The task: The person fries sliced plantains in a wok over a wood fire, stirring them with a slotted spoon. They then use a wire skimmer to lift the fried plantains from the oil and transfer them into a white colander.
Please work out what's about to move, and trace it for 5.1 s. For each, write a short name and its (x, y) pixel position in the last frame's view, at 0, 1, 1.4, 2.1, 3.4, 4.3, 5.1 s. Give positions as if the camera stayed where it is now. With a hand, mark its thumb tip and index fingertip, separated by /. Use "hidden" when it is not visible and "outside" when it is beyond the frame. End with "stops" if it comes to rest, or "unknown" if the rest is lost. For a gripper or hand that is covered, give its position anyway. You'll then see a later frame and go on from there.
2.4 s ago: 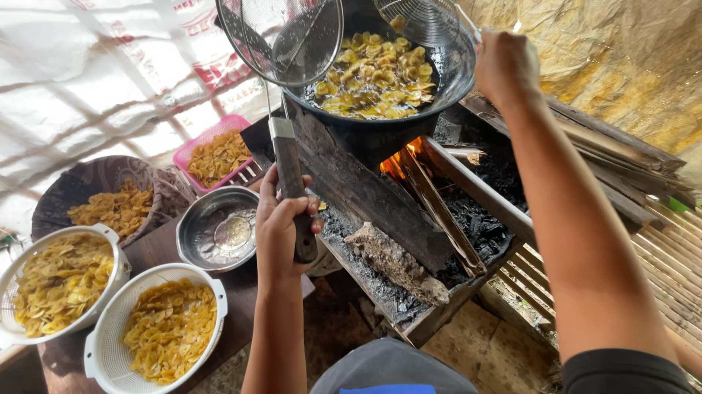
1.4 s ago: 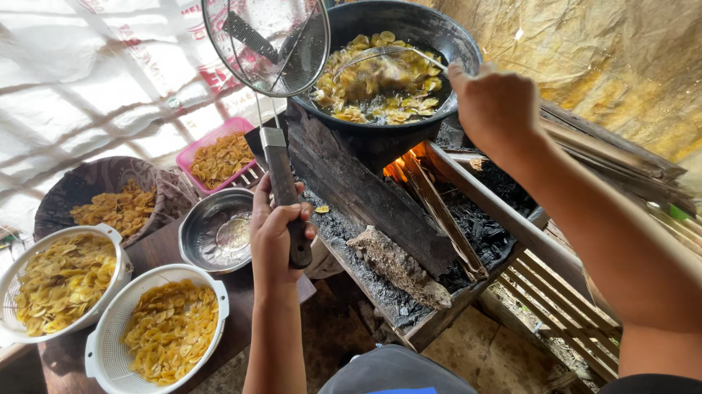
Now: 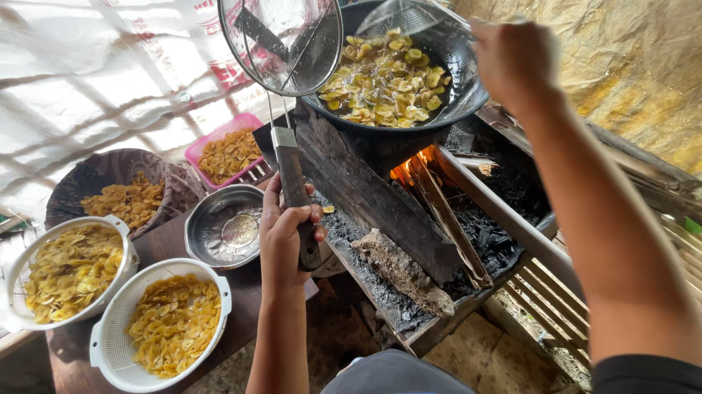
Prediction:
round mesh strainer with dark handle: (282, 68) (319, 56) (312, 63) (290, 64) (291, 66) (282, 65) (284, 74)
wire skimmer with metal handle: (411, 19) (458, 86) (430, 63) (421, 56) (431, 95) (418, 52) (425, 19)
left hand: (305, 212)/(287, 168) (325, 201)/(313, 156) (322, 203)/(308, 159) (309, 205)/(291, 163) (307, 208)/(289, 166) (301, 206)/(284, 164) (305, 223)/(286, 179)
right hand: (475, 44)/(474, 27) (568, 108)/(558, 94) (478, 107)/(475, 90) (511, 102)/(498, 80) (483, 148)/(470, 118) (477, 79)/(469, 68) (495, 49)/(496, 34)

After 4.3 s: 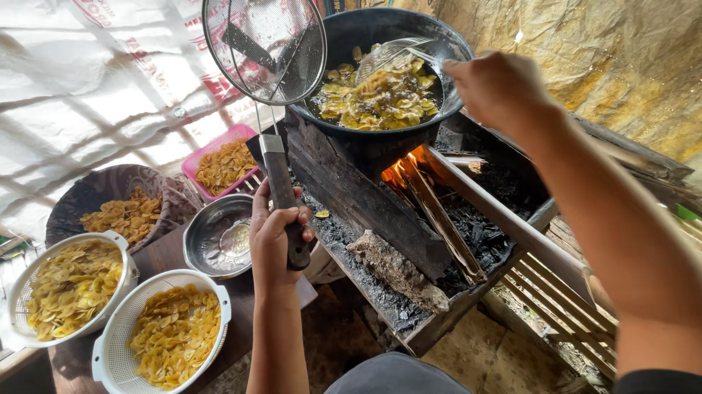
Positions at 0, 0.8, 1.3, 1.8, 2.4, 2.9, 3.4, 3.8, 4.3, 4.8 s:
round mesh strainer with dark handle: (267, 77) (269, 85) (270, 86) (274, 83) (253, 85) (252, 91) (268, 82) (288, 76) (262, 80) (263, 85)
wire skimmer with metal handle: (400, 57) (406, 25) (426, 36) (391, 62) (377, 66) (365, 36) (398, 61) (414, 78) (380, 19) (404, 58)
left hand: (292, 213)/(275, 172) (297, 230)/(277, 187) (297, 225)/(282, 185) (300, 223)/(283, 181) (290, 229)/(268, 186) (290, 236)/(269, 192) (296, 220)/(277, 179) (307, 217)/(291, 174) (294, 220)/(275, 180) (291, 221)/(273, 182)
right hand: (459, 80)/(451, 69) (475, 50)/(475, 35) (497, 48)/(498, 48) (449, 80)/(446, 90) (470, 75)/(467, 72) (422, 61)/(419, 47) (478, 86)/(477, 78) (495, 119)/(480, 102) (444, 55)/(436, 36) (497, 83)/(487, 68)

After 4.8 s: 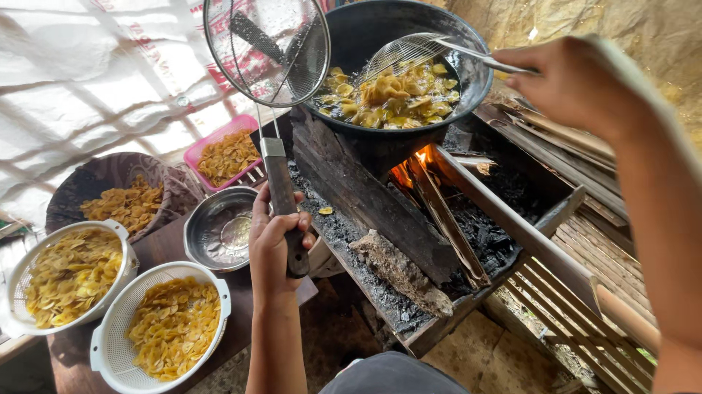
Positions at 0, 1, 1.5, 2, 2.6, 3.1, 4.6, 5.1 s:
round mesh strainer with dark handle: (268, 77) (307, 67) (263, 81) (221, 104) (205, 222) (233, 247) (242, 225) (242, 225)
wire skimmer with metal handle: (415, 53) (404, 60) (387, 50) (382, 26) (376, 65) (405, 81) (385, 71) (392, 66)
brown split firewood stick: (448, 221) (448, 221) (448, 221) (448, 221) (448, 221) (448, 221) (432, 204) (428, 195)
left hand: (293, 218)/(275, 178) (317, 209)/(299, 165) (285, 219)/(273, 180) (257, 245)/(245, 207) (234, 283)/(231, 269) (250, 292)/(257, 285) (373, 112)/(387, 107) (374, 118)/(384, 104)
right hand: (512, 82)/(501, 66) (437, 120)/(434, 95) (434, 93)/(425, 74) (429, 61)/(415, 47) (448, 88)/(428, 74) (461, 108)/(466, 117) (441, 246)/(455, 213) (437, 237)/(443, 207)

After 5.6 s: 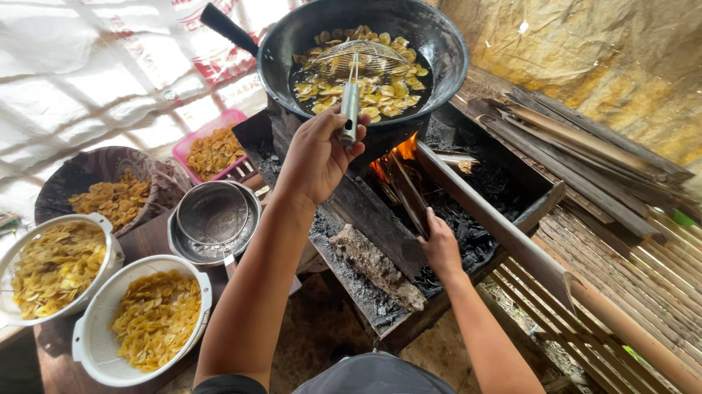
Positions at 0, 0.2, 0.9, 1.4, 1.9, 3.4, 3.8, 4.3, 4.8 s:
wire skimmer with metal handle: (355, 63) (355, 62) (362, 60) (364, 60) (363, 59) (369, 57) stops
brown split firewood stick: (410, 197) (432, 209) (397, 191) (405, 200) stops
long gray bamboo slat: (494, 219) (494, 219) (494, 219) (495, 223) (460, 212) (461, 233) (464, 244) (451, 239) (450, 226)
left hand: (337, 116)/(352, 102) (337, 112)/(350, 101) (341, 112)/(357, 100) (343, 111)/(356, 99) (348, 112)/(359, 99) (358, 107)/(371, 93) (351, 103)/(366, 91) (354, 104)/(368, 90) (358, 107)/(368, 91)
right hand: (417, 237)/(430, 205) (439, 251)/(457, 221) (405, 222)/(413, 198) (458, 211)/(471, 199) (473, 169)/(482, 180) (441, 211)/(461, 208) (451, 229)/(446, 218) (436, 225)/(452, 199) (440, 197)/(449, 176)

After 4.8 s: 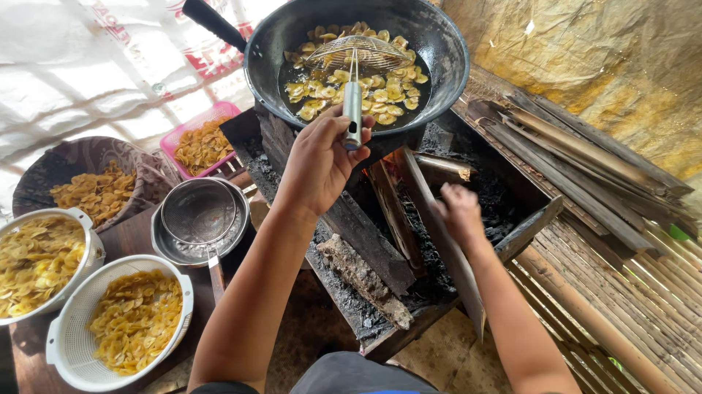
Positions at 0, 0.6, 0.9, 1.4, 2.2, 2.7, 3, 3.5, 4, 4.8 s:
wire skimmer with metal handle: (355, 60) (366, 57) (366, 53) (369, 49) (363, 26) (322, 21) (345, 40) (371, 60) (361, 17) (410, 19)
short charred firewood piece: (444, 166) (438, 172) (434, 169) (426, 170) stops
left hand: (342, 119)/(356, 101) (356, 119)/(365, 100) (356, 117)/(365, 99) (379, 99)/(382, 85) (320, 173)/(329, 146) (325, 183)/(338, 158) (329, 186)/(336, 157) (372, 193)/(385, 167) (360, 180)/(363, 156) (399, 154)/(406, 137)
right hand: (433, 205)/(442, 185) (445, 189)/(457, 174) (442, 185)/(452, 171) (436, 81)/(440, 84) (409, 53)/(424, 59) (366, 58)/(386, 62) (425, 71)/(441, 51) (442, 84)/(451, 86) (439, 39)/(450, 42) (447, 48)/(457, 60)

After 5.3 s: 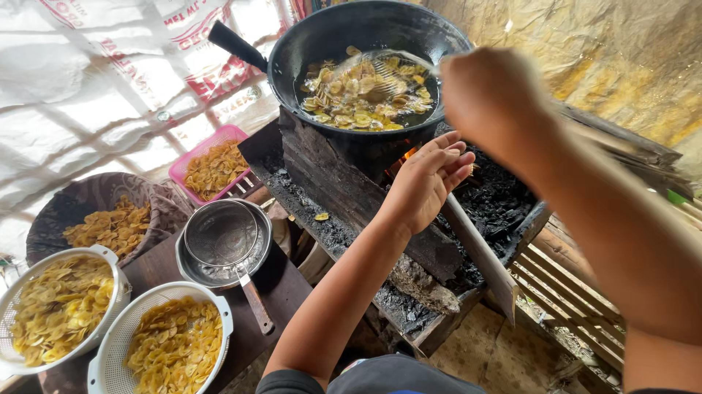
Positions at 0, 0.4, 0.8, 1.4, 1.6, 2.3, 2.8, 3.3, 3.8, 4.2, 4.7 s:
wire skimmer with metal handle: (393, 74) (356, 26) (355, 52) (416, 73) (392, 57) (358, 29) (383, 19) (356, 43) (434, 79) (405, 69) (395, 57)
left hand: (452, 151)/(459, 135) (431, 166)/(437, 149) (435, 166)/(441, 148) (464, 168)/(465, 147) (449, 168)/(450, 149) (413, 167)/(418, 149) (430, 164)/(433, 145) (421, 168)/(427, 149) (456, 182)/(468, 166) (449, 186)/(462, 170) (439, 189)/(450, 171)
right hand: (458, 84)/(469, 90) (411, 31)/(417, 34) (430, 56)/(411, 54) (475, 80)/(481, 77) (434, 84)/(438, 68) (409, 42)/(417, 40) (458, 41)/(466, 33) (404, 63)/(401, 56) (543, 97)/(535, 69) (459, 98)/(456, 89) (442, 69)/(443, 57)

